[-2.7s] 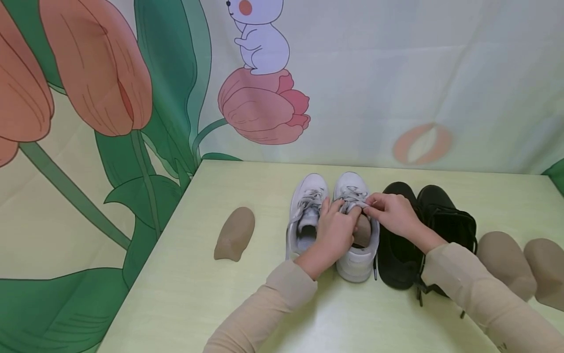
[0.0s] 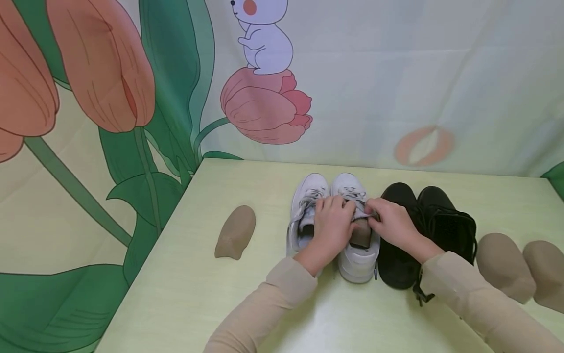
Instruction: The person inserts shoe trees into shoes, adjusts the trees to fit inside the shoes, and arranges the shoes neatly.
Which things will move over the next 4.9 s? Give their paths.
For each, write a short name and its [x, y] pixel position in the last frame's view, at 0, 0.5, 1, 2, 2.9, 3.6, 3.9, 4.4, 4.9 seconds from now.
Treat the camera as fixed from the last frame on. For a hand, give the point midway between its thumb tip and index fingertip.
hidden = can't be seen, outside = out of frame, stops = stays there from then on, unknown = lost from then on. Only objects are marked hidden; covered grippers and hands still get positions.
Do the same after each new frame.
left hand: [340, 212] [340, 213] [339, 216] [333, 224] [294, 215] [252, 211] [244, 214] [237, 216] [237, 218]
right hand: [353, 212] [354, 215] [351, 220] [353, 219] [348, 211] [348, 211] [348, 211] [341, 216] [340, 216]

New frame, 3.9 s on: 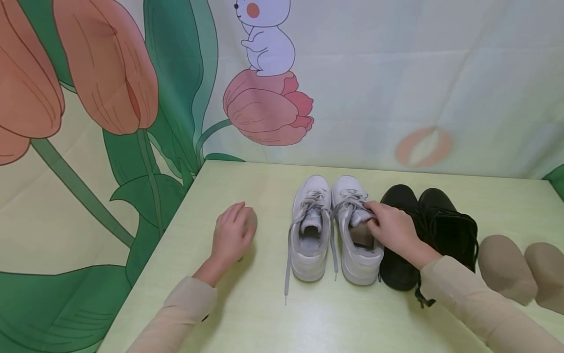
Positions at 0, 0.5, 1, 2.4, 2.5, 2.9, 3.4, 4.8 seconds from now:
left hand: [248, 213] [241, 215] [241, 218] [239, 230] [239, 230] [241, 233] [240, 231] [242, 224]

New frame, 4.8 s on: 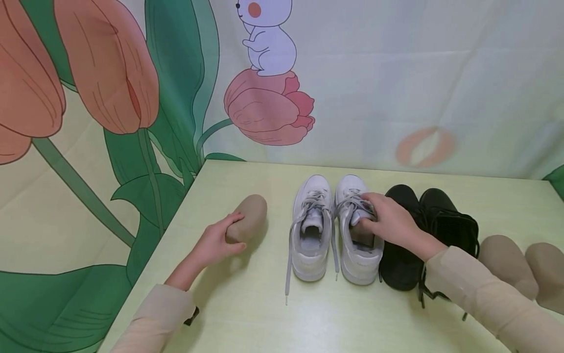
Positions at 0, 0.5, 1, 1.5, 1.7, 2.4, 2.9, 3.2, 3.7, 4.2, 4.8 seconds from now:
tan shoe tree: [248, 220] [256, 216] [265, 215] [273, 218] [277, 219] [285, 221] [289, 225] [288, 225] [286, 234] [291, 242] [302, 246]
left hand: [243, 223] [250, 220] [257, 220] [265, 222] [268, 223] [274, 223] [277, 228] [274, 228] [273, 235] [276, 241] [287, 242]
right hand: [345, 203] [336, 203] [329, 203] [319, 207] [315, 207] [306, 209] [304, 210] [304, 207] stops

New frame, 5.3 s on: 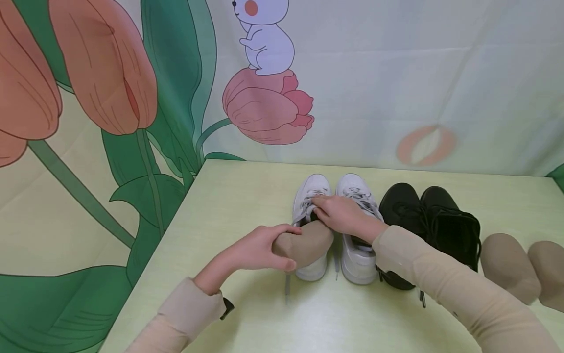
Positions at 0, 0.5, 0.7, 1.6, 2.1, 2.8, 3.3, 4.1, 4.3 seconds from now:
tan shoe tree: [304, 245] [303, 245] [304, 244] [310, 242] [311, 242] [312, 241] [315, 236] stops
left hand: [291, 240] [293, 240] [294, 239] [303, 236] [303, 237] [304, 237] [308, 231] stops

